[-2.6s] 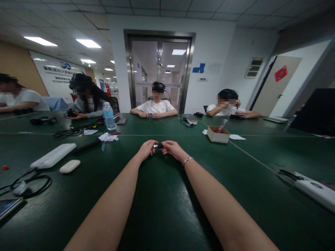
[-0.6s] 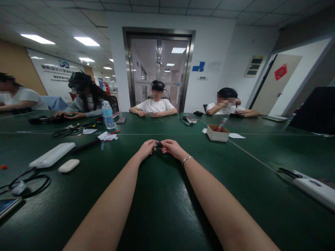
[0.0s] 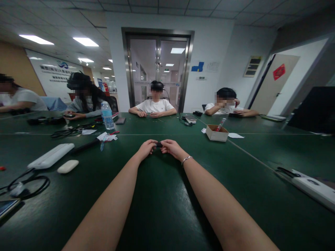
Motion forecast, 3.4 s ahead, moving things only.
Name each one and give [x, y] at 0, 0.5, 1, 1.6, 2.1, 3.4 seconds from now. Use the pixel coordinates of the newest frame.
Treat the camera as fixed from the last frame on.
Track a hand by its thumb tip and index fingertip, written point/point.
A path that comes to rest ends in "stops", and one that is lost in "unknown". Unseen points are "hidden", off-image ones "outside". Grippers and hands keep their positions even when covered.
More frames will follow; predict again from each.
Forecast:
right hand: [160, 143]/[161, 144] [161, 143]/[161, 144] [161, 144]/[161, 142] [161, 145]/[160, 143] [161, 144]/[161, 143] [156, 149]/[155, 147]

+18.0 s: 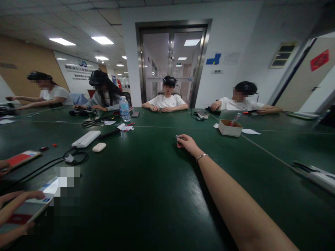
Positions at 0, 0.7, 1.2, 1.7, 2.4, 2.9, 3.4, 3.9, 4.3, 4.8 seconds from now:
small black USB flash drive: [178, 137] [178, 138] [178, 138] [178, 138] [175, 139] [173, 142] [173, 142] [173, 138] [169, 138] [170, 138]
right hand: [177, 139]/[177, 138] [176, 139]/[177, 138] [176, 140]/[177, 138] [176, 139]/[177, 138] [173, 142]/[172, 139] [173, 144]/[170, 140] [173, 145]/[170, 140] [173, 141]/[171, 138] [170, 141]/[169, 137] [171, 139]/[171, 136]

